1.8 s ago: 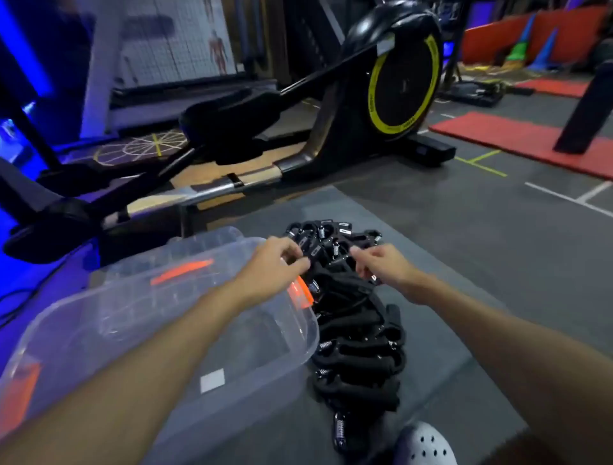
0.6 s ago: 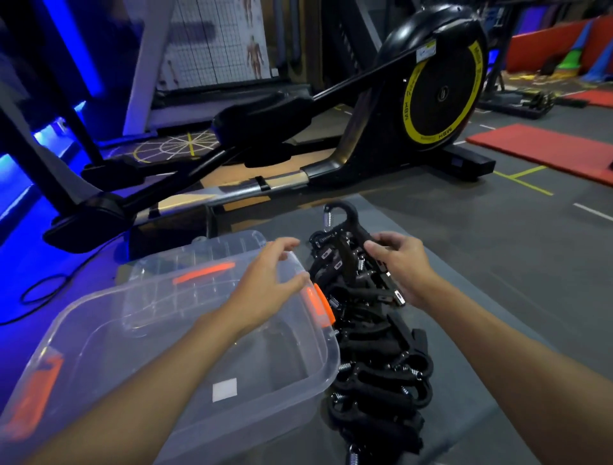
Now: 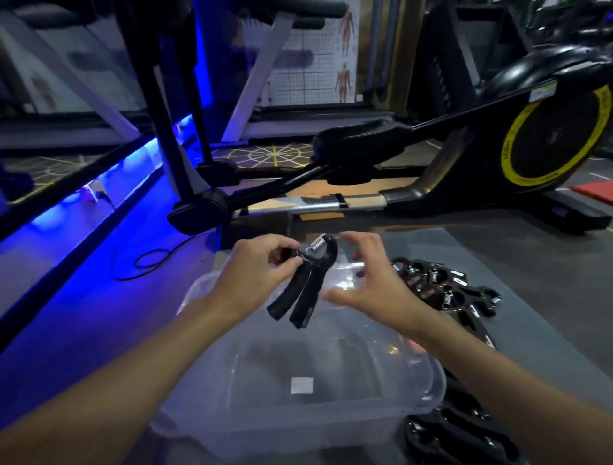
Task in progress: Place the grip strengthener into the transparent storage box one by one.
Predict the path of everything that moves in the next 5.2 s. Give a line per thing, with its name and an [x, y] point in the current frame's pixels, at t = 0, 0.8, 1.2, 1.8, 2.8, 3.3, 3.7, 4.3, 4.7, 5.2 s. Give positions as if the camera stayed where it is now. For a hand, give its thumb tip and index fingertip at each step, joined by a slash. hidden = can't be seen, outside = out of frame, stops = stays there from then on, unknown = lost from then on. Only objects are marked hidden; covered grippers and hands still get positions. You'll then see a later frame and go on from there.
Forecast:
black grip strengthener: [306, 278] [236, 352] [220, 375] [216, 377] [221, 368] stops
black grip strengthener: hidden hidden hidden hidden [460, 390] [456, 388] [462, 377] [453, 321] [343, 322] [275, 331]
left hand: [298, 261]/[301, 247] [199, 296]/[208, 295] [191, 292]/[205, 294] [198, 297]/[207, 301] [442, 364]/[429, 334] [446, 374]/[430, 330] [443, 373]/[428, 329] [405, 278]/[398, 269] [331, 284]/[329, 291] [279, 284]/[275, 269]
right hand: [319, 293]/[336, 236] [233, 385]/[236, 329] [214, 406]/[220, 353] [216, 399]/[225, 347] [485, 436]/[492, 396] [469, 402]/[476, 378] [466, 389]/[471, 371] [478, 349]/[488, 324] [366, 361]/[371, 336] [268, 353]/[271, 281]

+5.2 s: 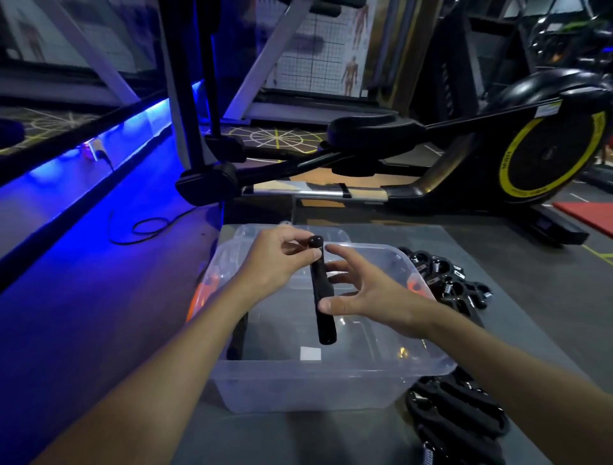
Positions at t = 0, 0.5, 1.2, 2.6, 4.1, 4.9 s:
black grip strengthener: [322, 290] [279, 313] [245, 335] stops
black grip strengthener: hidden hidden hidden hidden [464, 402] [512, 309]
left hand: [319, 250]/[320, 235] [255, 256]/[259, 254] [238, 255]/[246, 262] [243, 256]/[243, 275] [475, 363]/[460, 334] [456, 272]/[450, 268]
right hand: [316, 308]/[317, 245] [272, 336]/[270, 274] [237, 354]/[244, 304] [250, 343]/[260, 286] [479, 437]/[487, 386] [504, 350]/[557, 284]

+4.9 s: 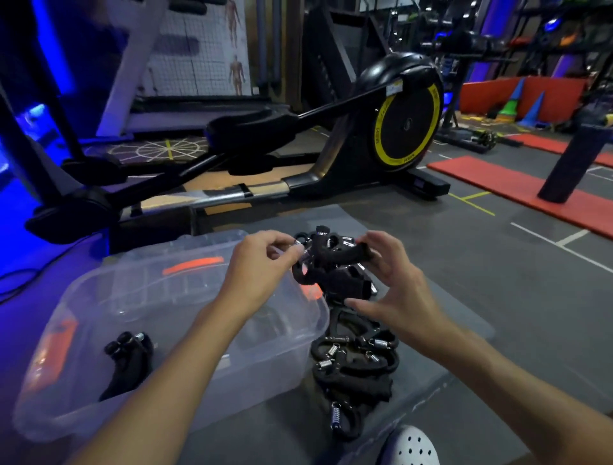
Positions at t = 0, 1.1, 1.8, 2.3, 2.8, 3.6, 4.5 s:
black grip strengthener: [330, 267] [183, 307] [165, 339] [146, 366] [144, 366] [147, 361] [147, 361]
left hand: [301, 246]/[298, 244] [170, 280]/[172, 261] [95, 300]/[104, 304] [92, 299]/[99, 308] [96, 300]/[106, 306] [315, 298]/[321, 299] [329, 312]/[332, 308]
right hand: [346, 302]/[362, 236] [186, 337]/[163, 265] [156, 355]/[154, 310] [139, 385]/[137, 339] [139, 382]/[141, 332] [356, 310]/[352, 296] [376, 403]/[377, 360]

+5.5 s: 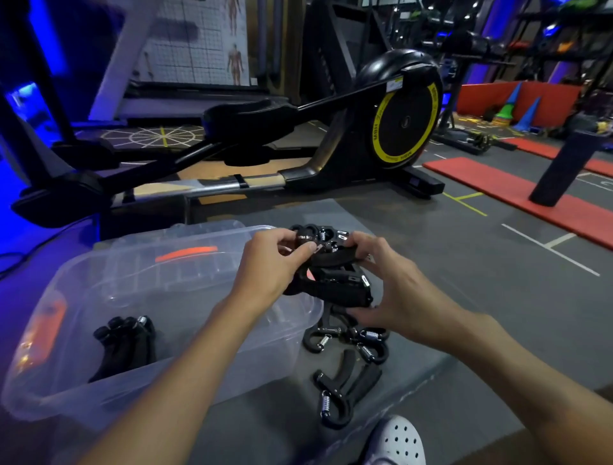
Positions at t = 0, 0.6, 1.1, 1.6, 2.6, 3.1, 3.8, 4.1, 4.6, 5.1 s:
black grip strengthener: [326, 273] [223, 268] [145, 292] [155, 320] [149, 348] [152, 341] stops
black grip strengthener: [362, 331] [362, 331] [362, 331] [362, 331] [362, 331] [362, 331] [362, 331] [366, 326] [373, 314] [369, 244]
left hand: [313, 242]/[308, 247] [219, 235]/[217, 211] [148, 256]/[144, 234] [77, 276]/[89, 259] [68, 271]/[96, 261] [162, 258]/[172, 276] [323, 304]/[325, 292] [324, 300]/[323, 297] [325, 295]/[325, 295] [344, 276]/[351, 252]
right hand: [349, 310]/[348, 252] [234, 289]/[245, 213] [139, 316]/[137, 245] [147, 338]/[148, 289] [147, 365]/[146, 319] [205, 278]/[207, 260] [372, 339]/[381, 317] [369, 349]/[376, 317] [374, 324]/[382, 305] [374, 262]/[380, 233]

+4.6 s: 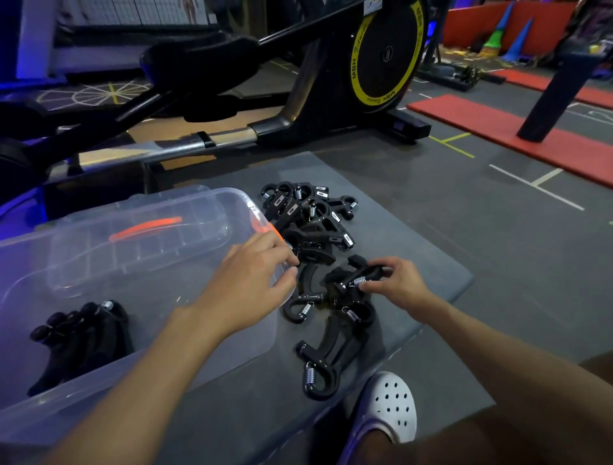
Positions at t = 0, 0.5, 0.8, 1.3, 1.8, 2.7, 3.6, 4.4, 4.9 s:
black grip strengthener: [356, 278] [340, 202] [274, 200] [160, 227] [80, 266] [101, 332] [109, 337] [114, 327] [114, 327]
left hand: [295, 267]/[297, 266] [313, 245]/[320, 214] [257, 234]/[262, 210] [146, 213]/[136, 201] [70, 241]/[59, 232] outside outside/[10, 300] [26, 273]/[35, 285] [259, 251]/[262, 249]
right hand: [358, 288]/[366, 266] [350, 223]/[356, 185] [292, 201]/[298, 168] [170, 283]/[157, 188] [104, 322]/[81, 233] [110, 350]/[98, 308] [117, 351]/[102, 312] [117, 319]/[113, 270] [300, 239]/[291, 227]

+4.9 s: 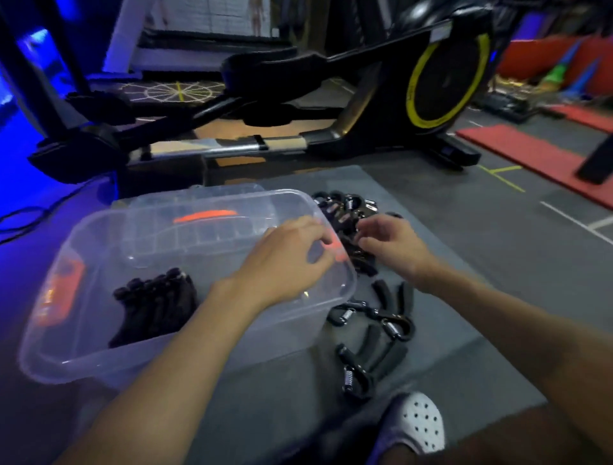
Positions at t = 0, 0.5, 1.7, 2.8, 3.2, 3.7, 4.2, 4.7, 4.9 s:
black grip strengthener: [394, 313] [397, 311] [406, 230] [259, 233] [230, 250] [206, 282] [192, 299] [196, 303] [195, 303]
left hand: [336, 248]/[332, 248] [363, 273]/[357, 268] [385, 255]/[400, 222] [248, 199]/[236, 197] [174, 203]/[181, 207] [111, 244]/[121, 254] stops
right hand: [361, 245]/[354, 232] [395, 327]/[405, 309] [416, 264]/[413, 252] [242, 292]/[243, 182] [221, 289]/[209, 214] [202, 298]/[192, 253] [192, 310]/[176, 273] [198, 317]/[177, 279] [197, 318]/[179, 280]

